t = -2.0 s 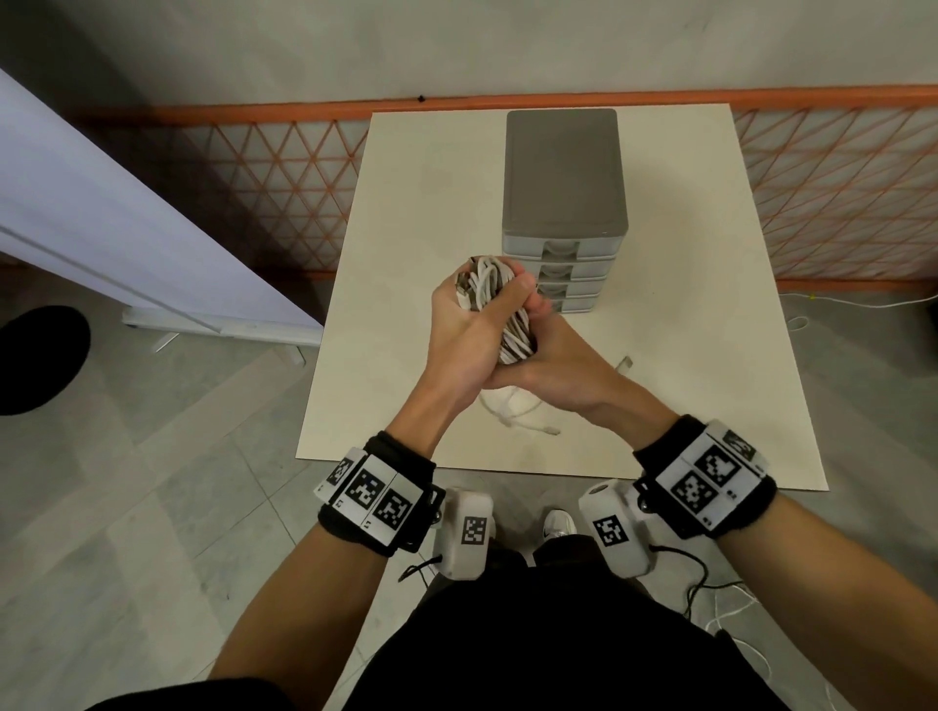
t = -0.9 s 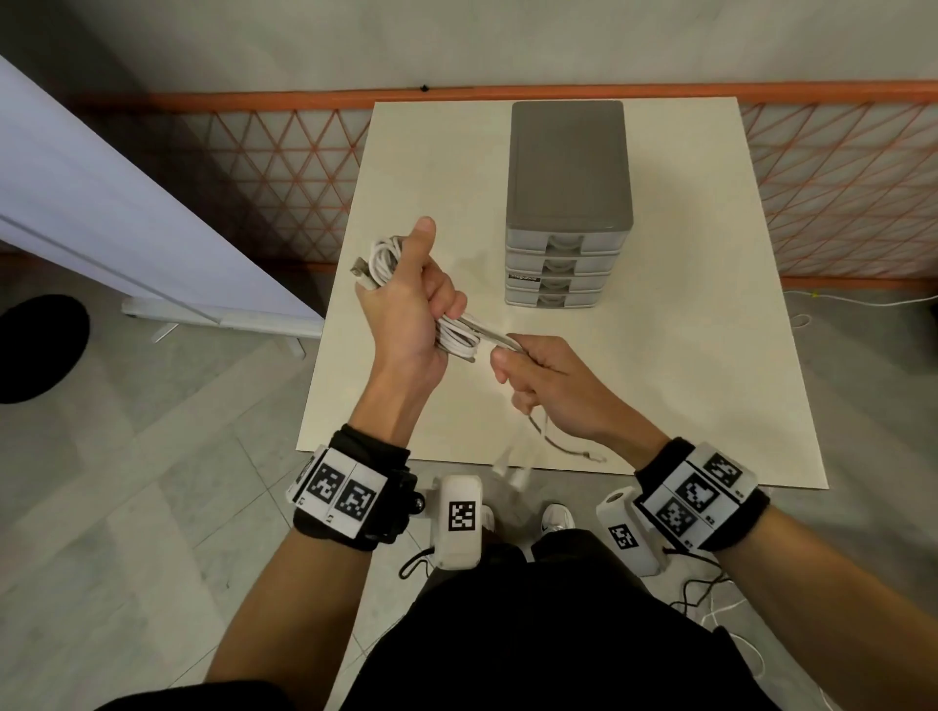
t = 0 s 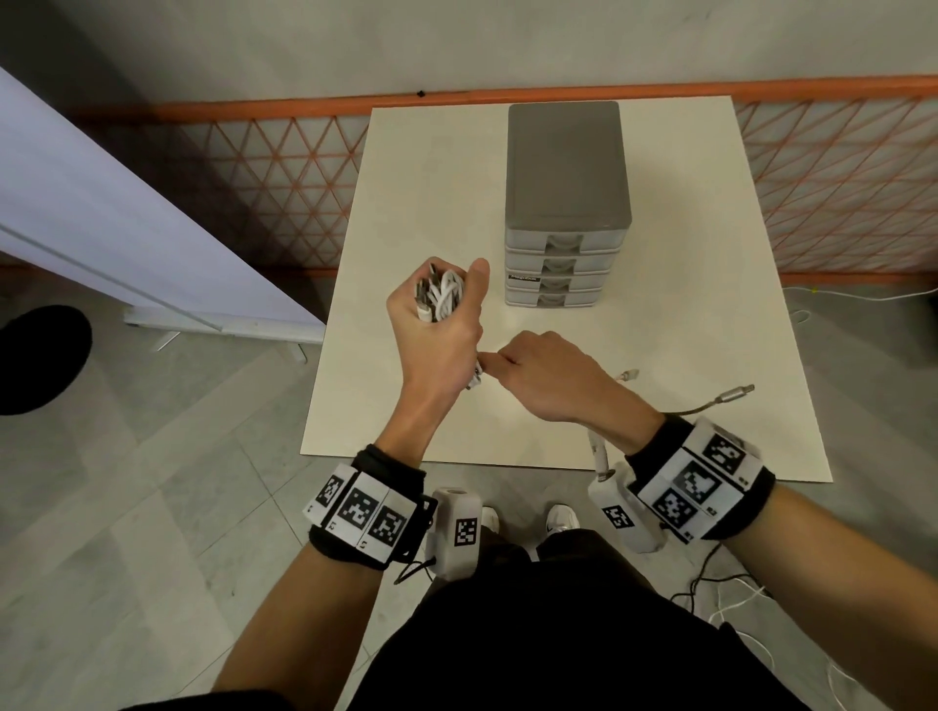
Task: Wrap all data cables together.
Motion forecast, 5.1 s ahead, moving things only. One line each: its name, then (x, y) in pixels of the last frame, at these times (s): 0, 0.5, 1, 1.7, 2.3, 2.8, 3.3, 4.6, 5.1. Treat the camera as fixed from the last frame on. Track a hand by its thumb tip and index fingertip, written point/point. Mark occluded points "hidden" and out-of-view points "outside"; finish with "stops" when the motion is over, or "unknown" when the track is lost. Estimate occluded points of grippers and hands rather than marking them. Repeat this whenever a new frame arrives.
bundle of white and grey data cables: (444, 311) (473, 316) (510, 356) (508, 394) (467, 359) (482, 379) (471, 352) (492, 321) (505, 320)
left hand: (480, 265)/(464, 306) (505, 284)/(485, 320) (558, 350)/(526, 355) (543, 391)/(518, 368) (524, 341)/(493, 346) (522, 340)/(508, 358) (498, 294)/(497, 315) (515, 291)/(513, 301) (536, 298)/(535, 281)
right hand: (504, 348)/(479, 355) (507, 359)/(519, 382) (527, 343)/(516, 362) (513, 287)/(503, 293) (527, 335)/(532, 349) (504, 320)/(523, 335) (507, 298)/(500, 311) (485, 396)/(484, 380) (493, 380)/(492, 367)

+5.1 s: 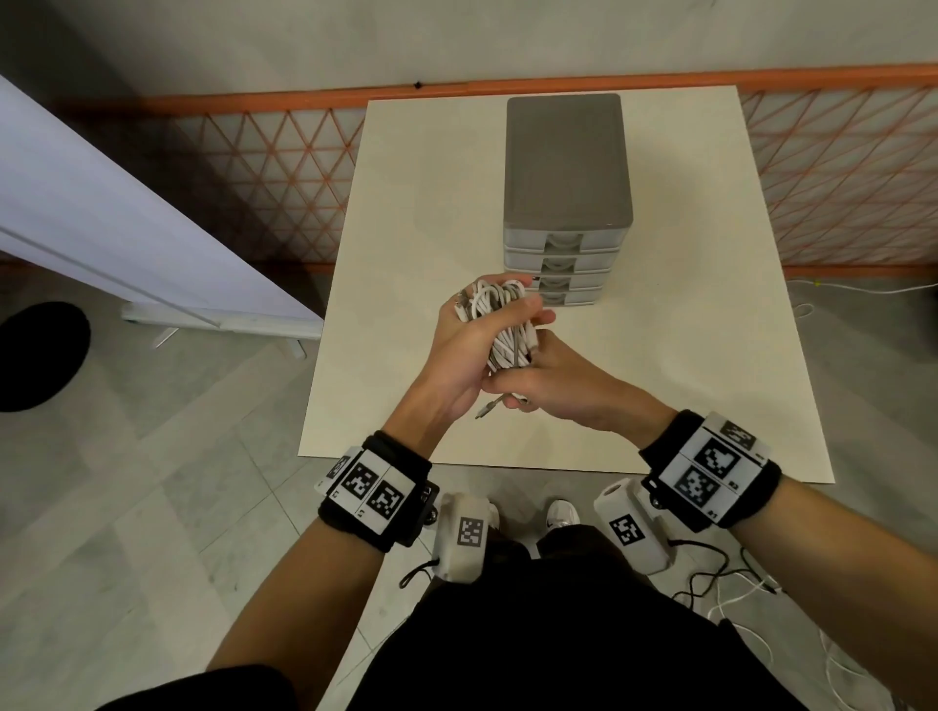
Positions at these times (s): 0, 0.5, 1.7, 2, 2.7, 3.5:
bundle of white and grey data cables: (503, 325) (513, 319) (508, 337) (523, 337) (548, 337) (554, 290)
left hand: (535, 303)/(534, 286) (545, 294)/(530, 292) (533, 299)/(526, 314) (552, 301)/(551, 302) (564, 279)/(558, 305) (561, 247)/(568, 274)
right hand: (491, 387)/(490, 374) (504, 387)/(495, 374) (513, 396)/(525, 400) (524, 395)/(530, 402) (539, 335)/(533, 354) (554, 310)/(569, 319)

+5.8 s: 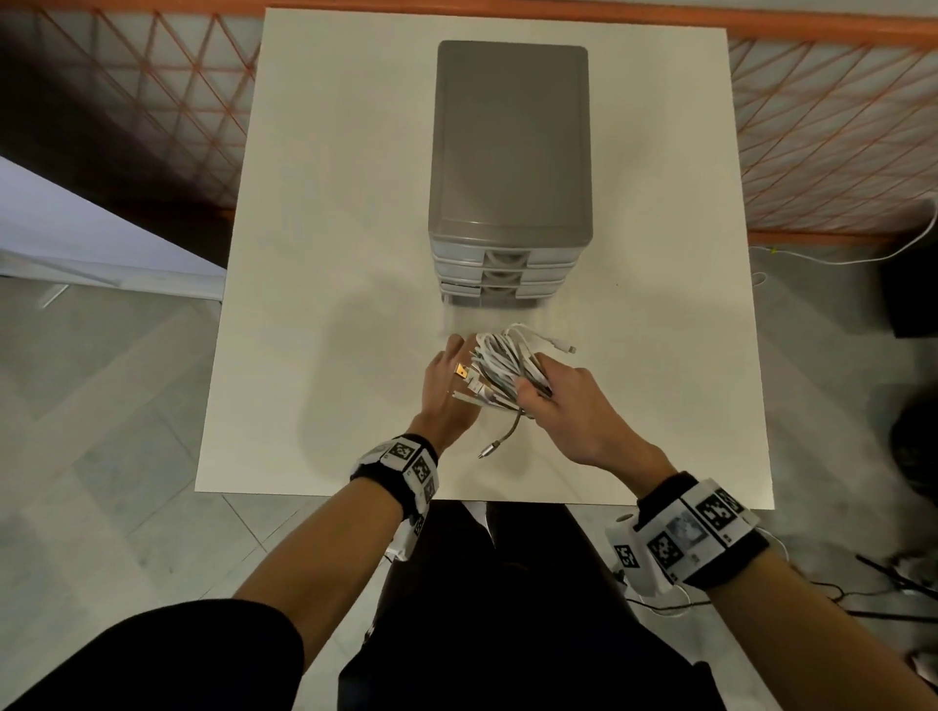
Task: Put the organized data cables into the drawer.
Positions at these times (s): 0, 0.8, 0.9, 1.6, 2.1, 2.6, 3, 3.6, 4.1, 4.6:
bundle of white and grey data cables: (507, 368) (505, 372) (504, 367) (506, 335) (478, 328) (474, 313) (477, 312) (477, 318) stops
left hand: (477, 379)/(481, 369) (475, 402)/(492, 378) (476, 430)/(493, 394) (478, 230)/(476, 186) (476, 236)/(479, 206) stops
right hand: (516, 379)/(530, 396) (516, 377)/(528, 396) (515, 376)/(526, 393) (512, 347)/(524, 364) (486, 334)/(507, 339) (485, 325)/(498, 305) (486, 319)/(521, 304) (514, 343)/(513, 310) (502, 351)/(506, 317) (505, 359)/(502, 352)

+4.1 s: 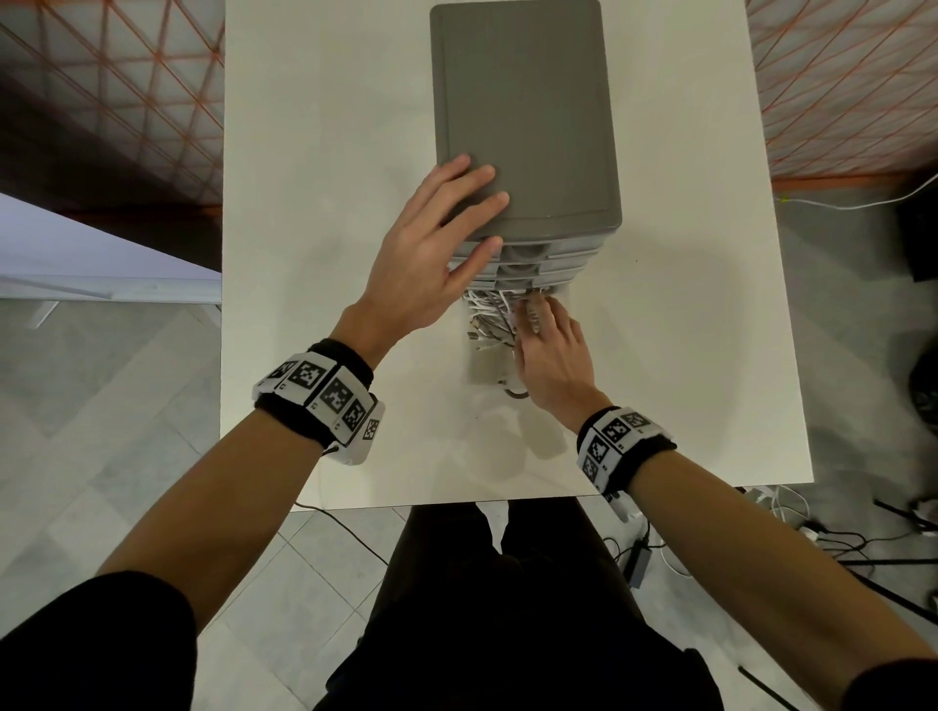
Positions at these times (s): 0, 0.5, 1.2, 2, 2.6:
clear plastic drawer: (511, 344) (511, 344) (513, 342) (516, 335) (513, 301)
right hand: (521, 344)/(522, 307) (525, 352)/(520, 345) (537, 387)/(538, 403) (516, 390)/(507, 403) (512, 334)/(502, 347)

